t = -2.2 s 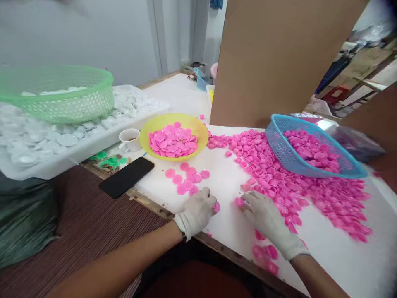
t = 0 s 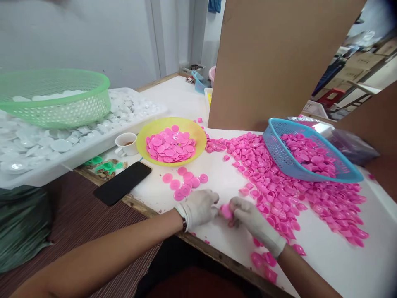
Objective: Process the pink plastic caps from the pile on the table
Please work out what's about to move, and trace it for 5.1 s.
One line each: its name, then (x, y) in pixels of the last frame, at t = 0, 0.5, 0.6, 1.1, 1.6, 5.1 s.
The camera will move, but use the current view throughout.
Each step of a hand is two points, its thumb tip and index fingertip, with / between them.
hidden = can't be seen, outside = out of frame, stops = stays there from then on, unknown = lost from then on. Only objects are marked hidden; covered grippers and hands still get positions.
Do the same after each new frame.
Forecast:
pink plastic disc: (203, 178) (210, 194) (211, 198) (223, 214) (227, 227) hidden
pink plastic cap: (244, 192) (245, 193) (238, 198) (224, 224) (228, 231) hidden
left hand: (221, 212)/(214, 206) (209, 200)/(213, 198) (209, 199)/(210, 202) (223, 212)/(221, 210) (225, 225)/(226, 223) unknown
right hand: (234, 212)/(235, 210) (249, 198)/(246, 198) (245, 203)/(243, 204) (230, 212)/(230, 214) (226, 220)/(228, 224) unknown

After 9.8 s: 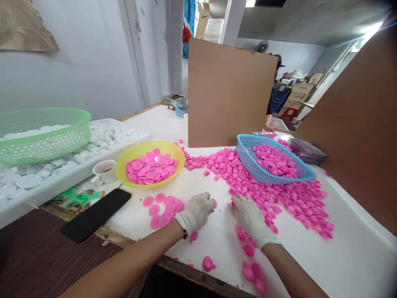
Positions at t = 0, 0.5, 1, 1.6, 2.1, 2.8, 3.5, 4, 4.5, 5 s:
pink plastic cap: (208, 264) (208, 264) (208, 264) (208, 264) (208, 264) (208, 264) (208, 264) (208, 264) (215, 255) (214, 256)
pink plastic cap: hidden hidden hidden (235, 225) (228, 225) (215, 229) stops
pink plastic disc: hidden hidden hidden hidden hidden hidden (186, 220) (216, 231) (226, 251) (214, 250)
left hand: (211, 210)/(211, 209) (229, 219)/(229, 222) (230, 243)/(231, 237) (229, 241)/(233, 229) (229, 226)/(233, 228) (187, 212)/(189, 211) (181, 217)/(185, 219) (215, 232)/(217, 235) (215, 258)/(214, 256) (212, 249)/(212, 248)
right hand: (237, 206)/(232, 205) (240, 217)/(235, 212) (241, 246)/(234, 249) (241, 226)/(241, 231) (234, 234)/(233, 237) (230, 233)/(225, 233) (232, 244)/(224, 242) (221, 243)/(219, 239) (227, 250)/(230, 254) (213, 247)/(215, 249)

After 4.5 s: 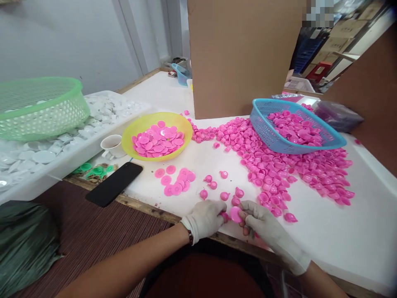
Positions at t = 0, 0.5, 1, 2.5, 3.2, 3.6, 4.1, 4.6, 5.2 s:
pink plastic cap: (203, 195) (203, 195) (203, 195) (204, 204) (208, 208) (207, 212) (205, 210) hidden hidden
pink plastic disc: (236, 214) (223, 213) (222, 210) hidden hidden hidden hidden hidden hidden
pink plastic disc: hidden hidden hidden (175, 184) (205, 195) (205, 199) (203, 199) hidden hidden
pink plastic disc: hidden hidden hidden (175, 194) (175, 194) (175, 194) (175, 194) (178, 195) (206, 209)
left hand: (225, 219)/(223, 218) (221, 212)/(222, 211) (219, 212)/(220, 211) (170, 183)/(171, 186) (202, 196)/(202, 197) (204, 200)/(203, 196) (202, 204)/(203, 198) (174, 198)/(176, 199) (201, 206)/(203, 209)
right hand: (237, 214)/(240, 216) (223, 211)/(225, 212) (222, 213)/(225, 214) (211, 201)/(207, 202) (209, 198)/(211, 199) (209, 202)/(207, 197) (205, 200)/(204, 201) (246, 161)/(243, 156) (214, 209)/(209, 212)

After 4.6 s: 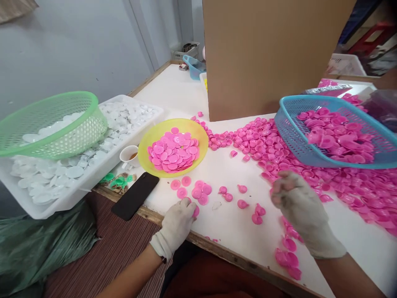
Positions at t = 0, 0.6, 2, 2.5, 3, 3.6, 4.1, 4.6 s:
pink plastic cap: (223, 190) (223, 190) (223, 190) (223, 190) (225, 199) (229, 210) (229, 209) (229, 215)
pink plastic cap: (228, 197) (228, 197) (225, 211) (233, 202) hidden hidden hidden hidden
pink plastic disc: (195, 211) (226, 233) (223, 211) (233, 199) hidden hidden hidden hidden
pink plastic disc: (185, 205) (185, 205) (185, 205) (185, 205) (185, 201) (227, 204) (228, 201) (227, 206)
left hand: (192, 213)/(194, 213) (221, 229)/(223, 232) (224, 214)/(222, 209) (206, 216)/(204, 210) (183, 206)/(187, 202) (228, 209)/(228, 212) (228, 201)/(225, 199) (228, 207)/(225, 203)
right hand: (274, 187)/(270, 179) (234, 231)/(229, 233) (228, 212)/(226, 211) (242, 199)/(243, 200) unknown

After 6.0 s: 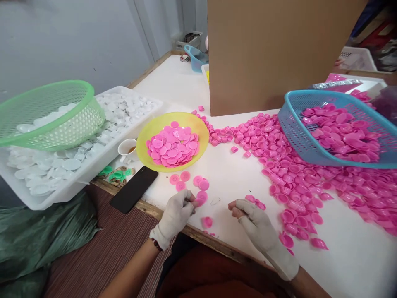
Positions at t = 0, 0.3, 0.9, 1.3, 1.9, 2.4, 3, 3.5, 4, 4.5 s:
pink plastic cap: (207, 222) (205, 215) (218, 211) (224, 209) (225, 214) (222, 212) hidden hidden hidden hidden
pink plastic cap: (250, 199) (250, 199) (250, 199) (250, 199) (250, 199) (250, 199) (250, 199) (225, 208) stops
pink plastic disc: (197, 202) (216, 213) (237, 204) (234, 207) (224, 209) (221, 209) hidden hidden hidden hidden
pink plastic disc: (202, 196) (202, 196) (202, 196) (202, 196) (202, 196) (202, 196) (202, 193) (227, 234) (225, 206) (226, 206)
left hand: (197, 203)/(195, 205) (204, 210)/(204, 210) (224, 213)/(227, 213) (215, 214)/(217, 208) (222, 208)/(221, 205) (220, 215)/(223, 212) (199, 199)/(202, 199) (225, 229)/(227, 231) (224, 208)/(222, 203) (227, 207)/(223, 203)
right hand: (234, 211)/(227, 209) (222, 210)/(223, 218) (240, 204)/(240, 208) (238, 207)/(239, 213) (227, 211)/(227, 207) (224, 210)/(223, 210) (262, 207)/(252, 202) (233, 230)/(235, 239) (228, 207)/(230, 207) (228, 207)/(228, 206)

